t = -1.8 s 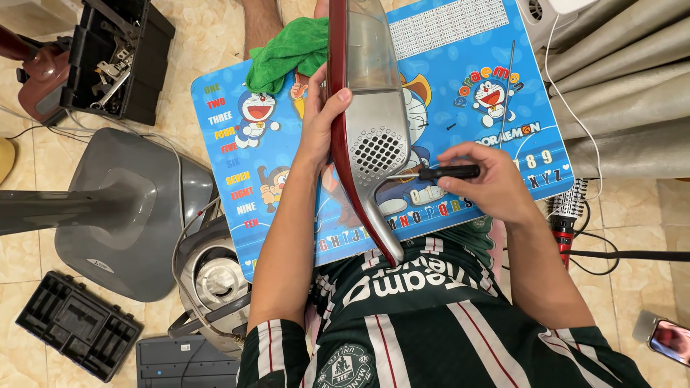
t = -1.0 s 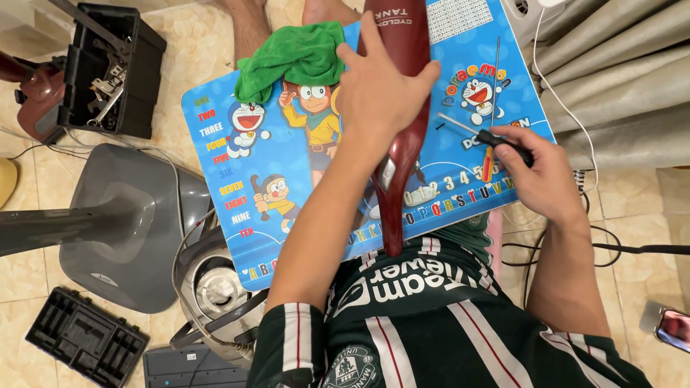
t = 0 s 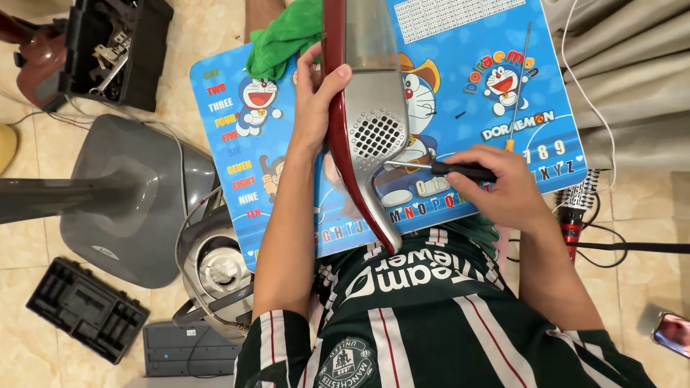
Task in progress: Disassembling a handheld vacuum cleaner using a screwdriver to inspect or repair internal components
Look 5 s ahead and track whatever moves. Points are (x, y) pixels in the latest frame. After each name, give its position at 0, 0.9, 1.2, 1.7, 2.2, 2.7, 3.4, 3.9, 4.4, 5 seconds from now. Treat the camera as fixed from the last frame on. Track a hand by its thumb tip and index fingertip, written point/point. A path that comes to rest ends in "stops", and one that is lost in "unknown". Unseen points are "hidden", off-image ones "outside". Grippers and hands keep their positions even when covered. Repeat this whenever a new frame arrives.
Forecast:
red and silver handheld vacuum body: (367, 121) (365, 118) (364, 119) (364, 119) (364, 118) (365, 120) (371, 112) (418, 107) (358, 128) (340, 142)
black-handled screwdriver: (442, 168) (424, 158) (421, 158) (422, 158) (422, 158) (421, 159) (435, 155) (494, 147) (526, 103) (482, 91)
clear plastic outer dust cup: (370, 32) (370, 30) (369, 30) (369, 29) (368, 30) (369, 31) (376, 22) (367, 25) (358, 27) (317, 41)
left hand: (342, 74)/(327, 47) (341, 73)/(328, 46) (340, 74)/(325, 47) (341, 73)/(326, 46) (340, 74)/(326, 46) (341, 73)/(327, 46) (352, 62)/(330, 46) (455, 40)/outside (339, 79)/(315, 52) (280, 97)/(305, 74)
right hand: (454, 183)/(448, 164) (423, 167)/(423, 155) (420, 171)/(428, 158) (416, 172)/(426, 158) (416, 171)/(426, 157) (415, 168)/(418, 155) (431, 165)/(436, 150) (490, 159)/(498, 143) (509, 111)/(518, 122) (484, 111)/(489, 85)

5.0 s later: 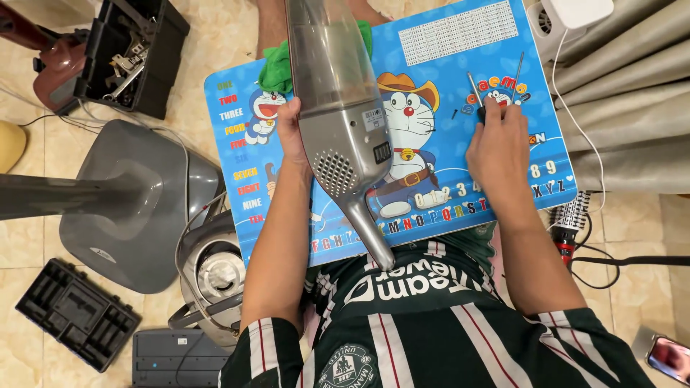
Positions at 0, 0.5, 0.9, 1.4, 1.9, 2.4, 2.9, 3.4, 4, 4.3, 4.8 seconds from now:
red and silver handheld vacuum body: (345, 149) (347, 157) (351, 157) (361, 158) (365, 156) (365, 162) (373, 160) (394, 182) (400, 198) stops
black-handled screwdriver: (481, 106) (460, 87) stops
clear plastic outer dust cup: (329, 54) (326, 55) (328, 60) (348, 59) (358, 56) (359, 63) (379, 59) (428, 60) (448, 88) stops
left hand: (291, 104)/(315, 84) (300, 104)/(323, 75) (306, 102)/(321, 79) (320, 114)/(341, 111) (329, 112)/(348, 95) (337, 124)/(350, 93) (353, 130)/(359, 85) (384, 177)/(383, 82) (394, 214)/(381, 98) (395, 217)/(383, 104) (400, 217)/(387, 103)
right hand: (482, 124)/(487, 101) (328, 48)/outside (294, 46)/outside (316, 40)/outside (336, 34)/outside (341, 88)/outside (365, 80)/outside (415, 99)/outside (449, 154)/outside (453, 176)/outside (433, 193)/outside

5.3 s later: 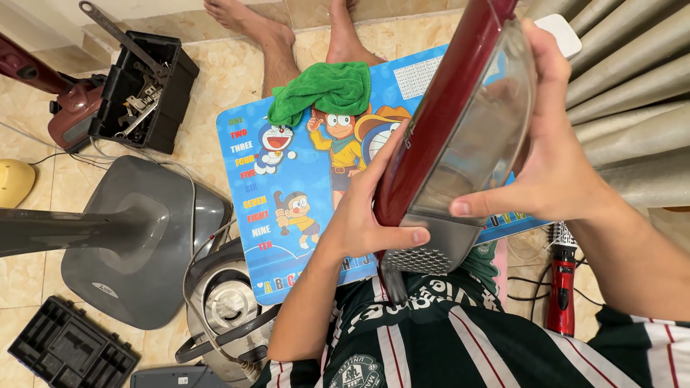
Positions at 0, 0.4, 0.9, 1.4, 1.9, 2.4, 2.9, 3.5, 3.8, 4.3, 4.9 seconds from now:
red and silver handheld vacuum body: (425, 223) (429, 224) (429, 226) (427, 228) (420, 227) (420, 235) (419, 233) (419, 224) (398, 218) (360, 201) (347, 201)
clear plastic outer dust cup: (482, 127) (496, 128) (505, 129) (492, 129) (485, 128) (481, 136) (482, 132) (587, 62) (559, 72) (519, 78) (499, 48)
black-rimmed pleated filter: hidden hidden hidden hidden hidden hidden hidden (435, 184) (410, 175) (366, 161) (350, 159)
left hand: (423, 239)/(411, 126) (428, 241)/(415, 128) (427, 245)/(417, 129) (427, 250)/(416, 129) (413, 238)/(407, 133) (411, 245)/(400, 139) (408, 238)/(398, 137) (399, 236)/(391, 135) (370, 220)/(373, 133) (329, 197)/(333, 142) (311, 189)/(315, 149)
right hand: (459, 206)/(520, 28) (467, 209)/(544, 27) (468, 215)/(564, 26) (471, 219)/(541, 21) (458, 215)/(535, 29) (463, 222)/(534, 32) (461, 218)/(541, 31) (594, 118)/(631, 10) (636, 52)/(580, 43) (561, 60)/(522, 48) (490, 81)/(555, 18)

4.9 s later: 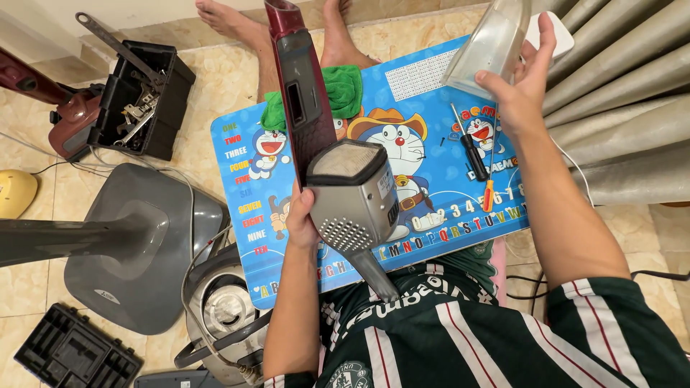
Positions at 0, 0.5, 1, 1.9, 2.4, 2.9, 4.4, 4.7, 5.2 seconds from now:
red and silver handheld vacuum body: (345, 205) (343, 201) (344, 206) (344, 209) (301, 199) (311, 198) (313, 209) stops
clear plastic outer dust cup: (491, 48) (478, 51) (476, 58) (476, 58) (476, 58) (503, 59) (424, 134) (434, 127) (497, 42)
black-rimmed pleated filter: (347, 163) (347, 160) (348, 163) (399, 89) stops
translucent plastic inner cone: hidden hidden hidden hidden hidden (475, 68) (397, 146) (393, 152) (350, 126)
left hand: (309, 193)/(313, 154) (308, 192)/(314, 150) (306, 191)/(314, 155) (315, 195)/(323, 145) (275, 171)/(268, 146) (285, 171)/(270, 156) (373, 143)/(361, 93) (361, 148)/(348, 101) (327, 153)/(313, 117)
right hand: (483, 81)/(544, 17) (458, 92)/(524, 19) (394, 152)/(373, 149) (421, 104)/(421, 99) (460, 67)/(539, 15) (515, 54)/(537, 31) (461, 117)/(436, 105) (467, 125)/(465, 100) (472, 54)/outside

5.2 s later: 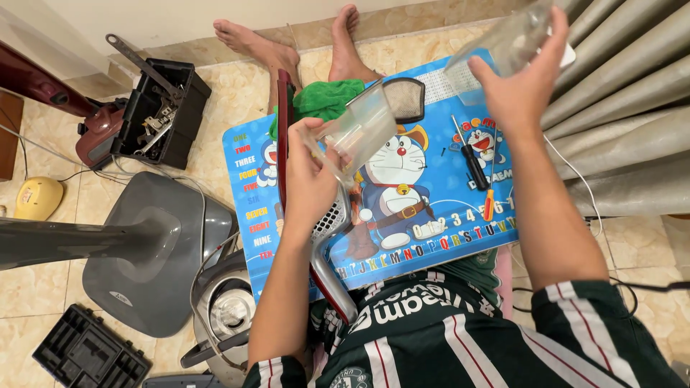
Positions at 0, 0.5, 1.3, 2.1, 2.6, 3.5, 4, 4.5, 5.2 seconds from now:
red and silver handheld vacuum body: (321, 205) (321, 205) (308, 196) (310, 205) (342, 223) (365, 224) (368, 223) (368, 220) (331, 211)
clear plastic outer dust cup: (501, 52) (480, 50) (463, 77) stops
translucent plastic inner cone: (354, 129) (322, 124) (378, 139) (365, 130) stops
left hand: (333, 157)/(320, 121) (318, 144)/(294, 114) (295, 177)/(251, 155) (302, 223)/(281, 202) (332, 268)/(301, 190) (349, 237)/(348, 176) (351, 234)/(349, 181) (351, 230)/(349, 180) (276, 209)/(300, 173)
right hand: (478, 63)/(554, 8) (457, 54)/(532, 2) (364, 149)/(383, 91) (331, 222)/(344, 166) (369, 273)/(392, 193) (388, 265)/(411, 210) (390, 263)/(412, 209) (392, 261)/(413, 208) (399, 225)/(409, 185)

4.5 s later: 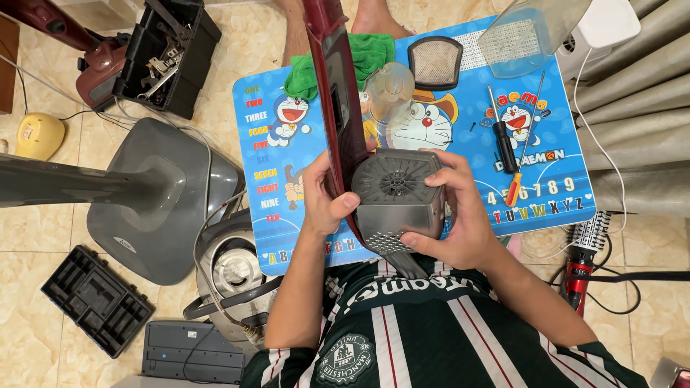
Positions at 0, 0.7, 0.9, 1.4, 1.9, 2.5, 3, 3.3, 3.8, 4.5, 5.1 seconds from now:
red and silver handheld vacuum body: (388, 192) (341, 183) (322, 182) (329, 161) (337, 146) (324, 136) (331, 131) (331, 131) (329, 128) stops
black-handled screwdriver: (501, 133) (501, 133) (493, 124) (500, 138) (491, 170) (446, 198) (422, 211) (421, 214) (424, 215) (419, 224) (415, 223)
left hand: (363, 201)/(365, 147) (284, 172)/(312, 135) (258, 157)/(282, 135) (281, 129)/(297, 130) (367, 207)/(306, 174) (332, 201)/(325, 184) (351, 212)/(316, 185) (348, 209)/(316, 184) (346, 207)/(314, 181) (337, 199)/(328, 180) (344, 197)/(339, 203)
right hand: (402, 236)/(432, 182) (412, 200)/(428, 158) (479, 144)/(492, 127) (513, 147)/(529, 129) (516, 165)/(516, 153) (473, 187)/(486, 171) (441, 205)/(455, 197) (442, 207)/(455, 199) (445, 209)/(458, 200) (442, 208)/(432, 221) (422, 230)/(422, 222)

